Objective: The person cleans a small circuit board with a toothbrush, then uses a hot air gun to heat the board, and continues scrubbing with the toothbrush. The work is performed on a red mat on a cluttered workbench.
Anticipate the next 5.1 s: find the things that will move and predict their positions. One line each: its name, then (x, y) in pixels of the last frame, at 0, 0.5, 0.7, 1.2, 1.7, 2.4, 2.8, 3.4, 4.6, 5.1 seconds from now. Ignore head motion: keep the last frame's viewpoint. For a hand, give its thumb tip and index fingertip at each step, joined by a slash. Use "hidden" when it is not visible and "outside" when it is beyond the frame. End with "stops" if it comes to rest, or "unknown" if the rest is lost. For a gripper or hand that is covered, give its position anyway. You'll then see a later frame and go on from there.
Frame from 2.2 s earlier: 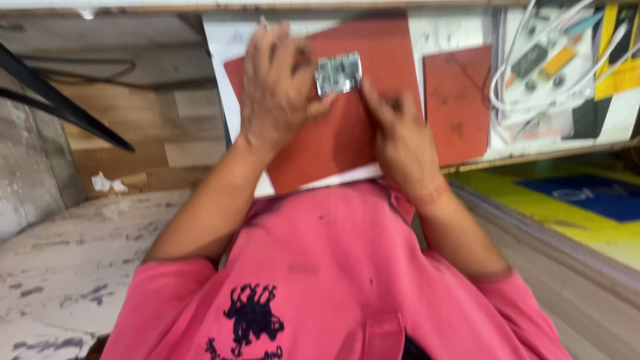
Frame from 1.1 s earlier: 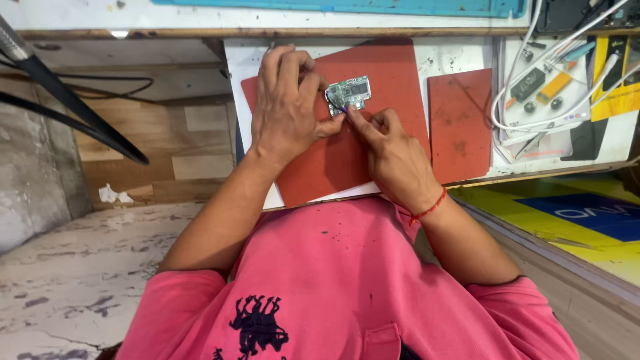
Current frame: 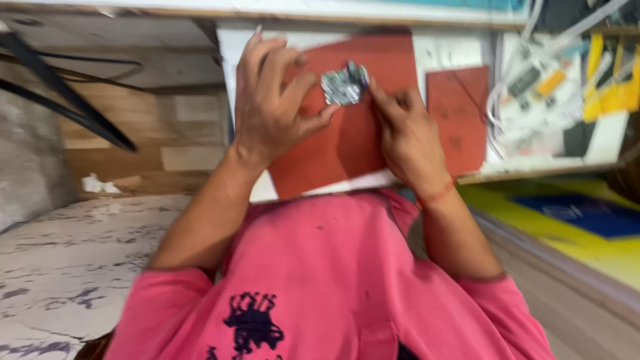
purple and teal toothbrush: (368, 88) (425, 94) (423, 97) (430, 109) stops
black hot air gun with hose: hidden hidden hidden (265, 116) (250, 164) (256, 131) (251, 133) (250, 124) (271, 128) (255, 120)
right hand: (382, 116)/(372, 87) (427, 107)/(439, 87) (423, 108)/(433, 87) (339, 134)/(343, 92) (290, 149)/(302, 115) (372, 114)/(377, 84) (362, 119)/(368, 84) (351, 116)/(363, 80) (361, 101)/(363, 68) (359, 99)/(361, 59)

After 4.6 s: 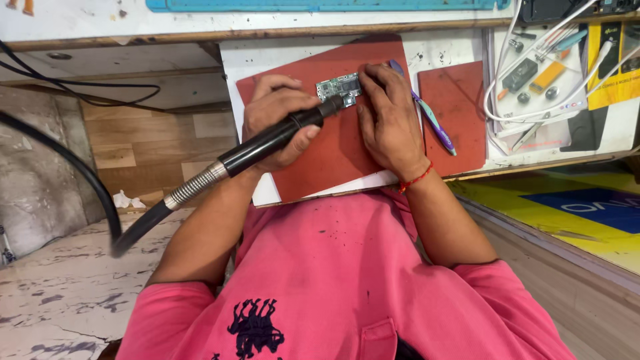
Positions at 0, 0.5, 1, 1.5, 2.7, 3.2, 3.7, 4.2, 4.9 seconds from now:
black hot air gun with hose: (275, 137) (260, 130) (265, 129) (259, 133) (258, 133) (260, 133) (260, 136) (268, 135) (264, 132)

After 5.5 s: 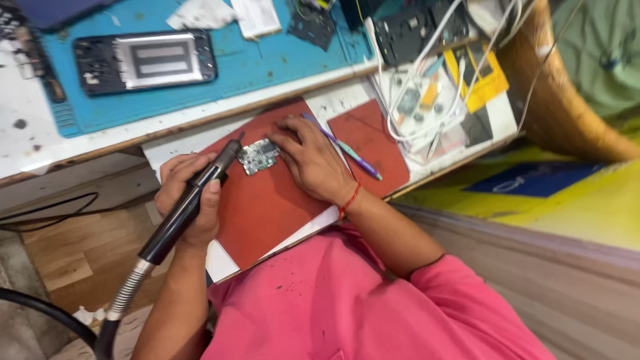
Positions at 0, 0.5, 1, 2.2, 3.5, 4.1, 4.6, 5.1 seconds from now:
small green circuit board: (259, 156) (266, 152) (265, 150) (272, 150) (268, 151) (275, 145) stops
black hot air gun with hose: (186, 206) (196, 203) (210, 214) (209, 208) (206, 214) (203, 219) (196, 210) (199, 203)
left hand: (226, 182)/(215, 161) (236, 183)/(228, 163) (249, 189)/(238, 168) (251, 183)/(240, 160) (248, 187)/(239, 168) (239, 187)/(231, 171) (244, 181)/(235, 163) (247, 180)/(235, 160)
right hand: (281, 154)/(272, 135) (288, 150)/(277, 130) (290, 150)/(277, 131) (296, 149)/(282, 129) (292, 149)/(277, 131) (297, 138)/(285, 123) (289, 158)/(281, 122) (291, 158)/(287, 120)

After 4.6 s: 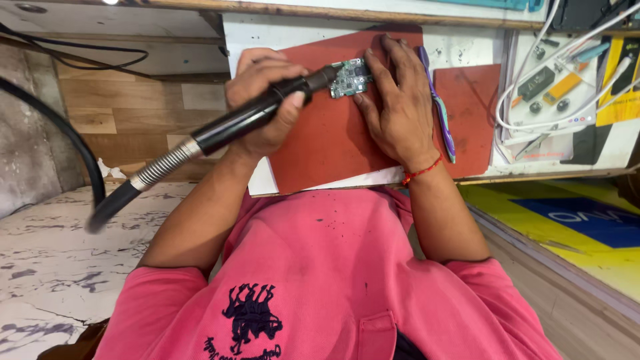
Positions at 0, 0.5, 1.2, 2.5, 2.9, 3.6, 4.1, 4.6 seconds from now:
black hot air gun with hose: (251, 115) (257, 109) (272, 108) (269, 114) (281, 106) (277, 116) (261, 113) (267, 109)
left hand: (311, 103)/(307, 79) (316, 104)/(309, 76) (328, 108)/(314, 68) (324, 107)/(309, 75) (335, 108)/(318, 68) (328, 111)/(316, 82) (314, 94)/(300, 77) (318, 98)/(307, 77)
right hand: (357, 97)/(368, 51) (359, 97)/(376, 51) (373, 87)/(372, 50) (371, 90)/(373, 53) (372, 91)/(373, 53) (372, 90)/(374, 52) stops

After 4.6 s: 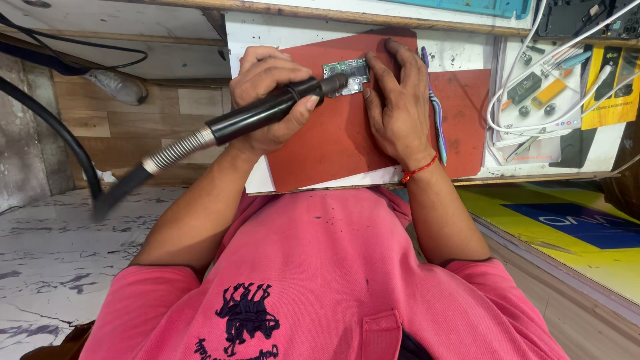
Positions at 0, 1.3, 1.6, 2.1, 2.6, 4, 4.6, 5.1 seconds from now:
black hot air gun with hose: (265, 110) (273, 123) (267, 109) (270, 114) (269, 119) (255, 115) (260, 124) (267, 116)
left hand: (316, 100)/(305, 80) (323, 114)/(311, 85) (322, 110)/(309, 79) (324, 114)/(312, 81) (320, 114)/(310, 85) (308, 106)/(298, 82) (310, 116)/(298, 86) (318, 115)/(303, 82)

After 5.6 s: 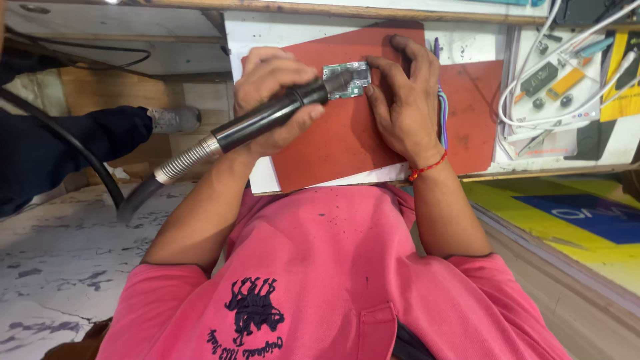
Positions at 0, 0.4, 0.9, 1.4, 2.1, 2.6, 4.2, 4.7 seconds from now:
black hot air gun with hose: (269, 114) (284, 120) (266, 112) (263, 114) (277, 124) (274, 122) (317, 103) hidden
left hand: (327, 118)/(313, 82) (333, 124)/(319, 85) (321, 114)/(308, 81) (321, 113)/(307, 80) (327, 127)/(318, 96) (326, 125)/(317, 93) (299, 118)/(306, 94) unknown
right hand: (370, 89)/(371, 59) (369, 88)/(370, 57) (368, 87)/(365, 56) (373, 83)/(369, 54) (374, 83)/(370, 54) (374, 83)/(370, 54) (372, 97)/(383, 75) (384, 86)/(421, 55)

